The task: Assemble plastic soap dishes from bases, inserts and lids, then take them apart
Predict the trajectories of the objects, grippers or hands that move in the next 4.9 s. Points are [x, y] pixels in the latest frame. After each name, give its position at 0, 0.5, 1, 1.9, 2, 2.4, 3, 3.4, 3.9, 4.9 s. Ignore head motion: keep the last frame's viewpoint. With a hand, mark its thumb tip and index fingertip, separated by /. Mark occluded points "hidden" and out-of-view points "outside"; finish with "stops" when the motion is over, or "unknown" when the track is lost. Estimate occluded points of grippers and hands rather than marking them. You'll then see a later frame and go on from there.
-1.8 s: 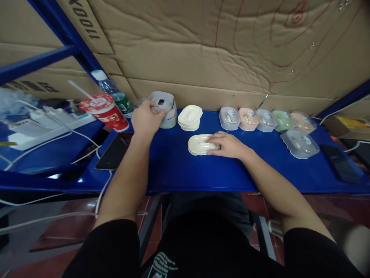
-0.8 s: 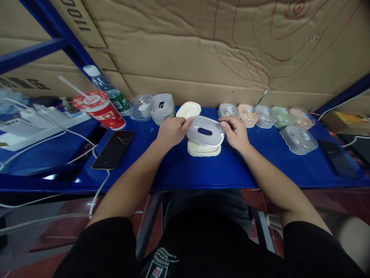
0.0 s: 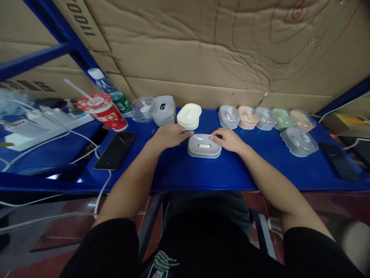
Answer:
cream soap dish base: [204, 148] [204, 148] [204, 148] [204, 148] [204, 148] [206, 143] [204, 131] [208, 121] hidden hidden
gray slotted soap dish insert: [204, 145] [204, 145] [204, 146] [204, 147] [204, 147] [206, 142] [205, 129] [210, 117] stops
clear soap dish lid: [143, 108] [141, 107] [163, 119] [206, 142] [206, 142] [208, 138] [205, 127] [210, 114] stops
cream soap dish base: [189, 114] [189, 114] [189, 114] [189, 114] [189, 114] [189, 114] [189, 114] [189, 114] [192, 108] [204, 144]
left hand: [192, 130]/[180, 140] [147, 121]/[145, 118] unknown
right hand: [210, 138]/[209, 138] [210, 137]/[209, 138] [211, 133]/[212, 125] [211, 135]/[222, 147] [211, 135]/[221, 147] [216, 126]/[222, 139] [213, 136]/[210, 126] [210, 139]/[207, 126] [213, 133]/[216, 119] [212, 143]/[211, 135]

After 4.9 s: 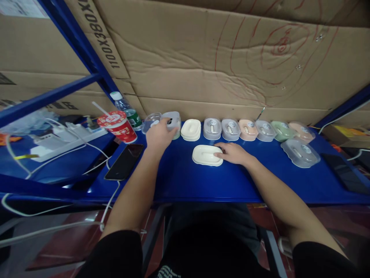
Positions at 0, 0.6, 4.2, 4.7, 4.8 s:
gray slotted soap dish insert: [171, 120] [177, 108] [209, 144] stops
dark smartphone: [343, 172] [343, 172] [296, 130] [331, 139] [338, 150]
left hand: [177, 129]/[171, 122] [175, 125]/[165, 117] [199, 136]/[190, 147] stops
right hand: [215, 154]/[214, 147] [214, 155]/[213, 145] [289, 137]/[310, 122] [321, 149]/[362, 132] [328, 158]/[369, 143]

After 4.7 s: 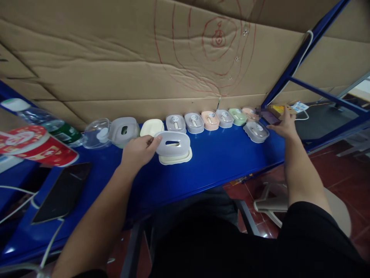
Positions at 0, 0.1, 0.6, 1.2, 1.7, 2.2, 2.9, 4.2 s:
gray slotted soap dish insert: [173, 144] [173, 143] [174, 144] [177, 147] [174, 152] stops
clear soap dish lid: [97, 133] [97, 133] [97, 133] [97, 133] [97, 133] [98, 133] [148, 118] [174, 149]
dark smartphone: [269, 117] [275, 125] [274, 129] [273, 137] stops
left hand: [159, 137]/[153, 150] [159, 137]/[153, 150] [160, 139]/[155, 154] [163, 143]/[158, 156] [155, 139]/[149, 150] [110, 144]/[108, 144] [133, 126]/[129, 119] [164, 142]/[163, 149]
right hand: [266, 126]/[286, 108] [271, 132]/[291, 115] [265, 114]/[276, 102] [187, 160]/[178, 132] [184, 165]/[176, 140] [184, 165]/[176, 140] [182, 153]/[182, 121] [185, 162]/[175, 137]

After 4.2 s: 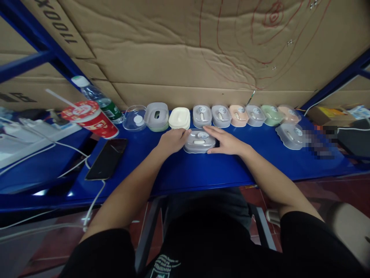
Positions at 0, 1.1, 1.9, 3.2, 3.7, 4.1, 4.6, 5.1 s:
gray slotted soap dish insert: [199, 143] [217, 138] [257, 139] [275, 139] stops
clear soap dish lid: [200, 139] [217, 136] [257, 137] [275, 136] stops
cream soap dish base: [180, 117] [180, 117] [180, 117] [180, 117] [180, 117] [180, 118] [187, 113] [201, 143]
left hand: [190, 131]/[186, 138] [195, 140]/[192, 137] [193, 139]/[191, 135] [165, 125]/[159, 121] [169, 124]/[164, 114] [182, 133]/[184, 123] [179, 131]/[184, 125] [183, 148]/[190, 150]
right hand: [208, 155]/[201, 127] [207, 143]/[205, 133] [221, 119]/[222, 126] [223, 124]/[223, 127] stops

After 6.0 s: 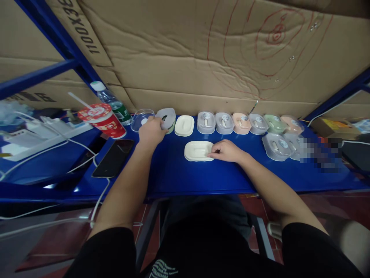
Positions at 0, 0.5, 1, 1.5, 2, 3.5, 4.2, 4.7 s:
gray slotted soap dish insert: [165, 119] [199, 126] [207, 151] stops
clear soap dish lid: [142, 119] [142, 119] [142, 119] [142, 119] [143, 117] [141, 120] [149, 115] [194, 115]
left hand: [167, 130]/[163, 125] [183, 123]/[179, 120] [197, 145]/[187, 152] [191, 133]/[180, 145] [150, 127]/[147, 129] [155, 131]/[149, 128] [151, 123]/[150, 120] [181, 118]/[181, 115]
right hand: [207, 155]/[216, 157] [215, 136]/[217, 135] [215, 145]/[226, 151] [214, 146]/[223, 155] [213, 146]/[225, 151] [213, 146]/[219, 148] [213, 147]/[218, 147] [216, 141]/[218, 122]

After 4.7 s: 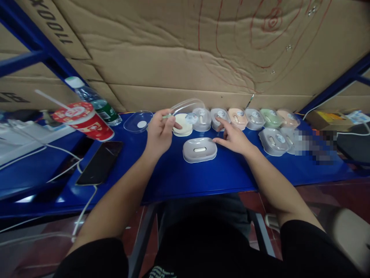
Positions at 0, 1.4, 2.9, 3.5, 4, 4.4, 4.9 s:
gray slotted soap dish insert: [199, 150] [204, 149] [253, 144] stops
clear soap dish lid: [187, 113] [204, 146] [253, 141] stops
cream soap dish base: [183, 125] [183, 125] [179, 135] [181, 141] [186, 143] stops
left hand: [173, 117]/[173, 113] [197, 141]/[191, 142] [194, 145]/[187, 149] [181, 128]/[181, 126] [163, 126]/[156, 121] stops
right hand: [212, 140]/[213, 119] [205, 162]/[200, 134] [207, 145]/[208, 144] [198, 140]/[200, 132] [202, 142]/[200, 137] [203, 143]/[197, 141] [203, 144]/[197, 141]

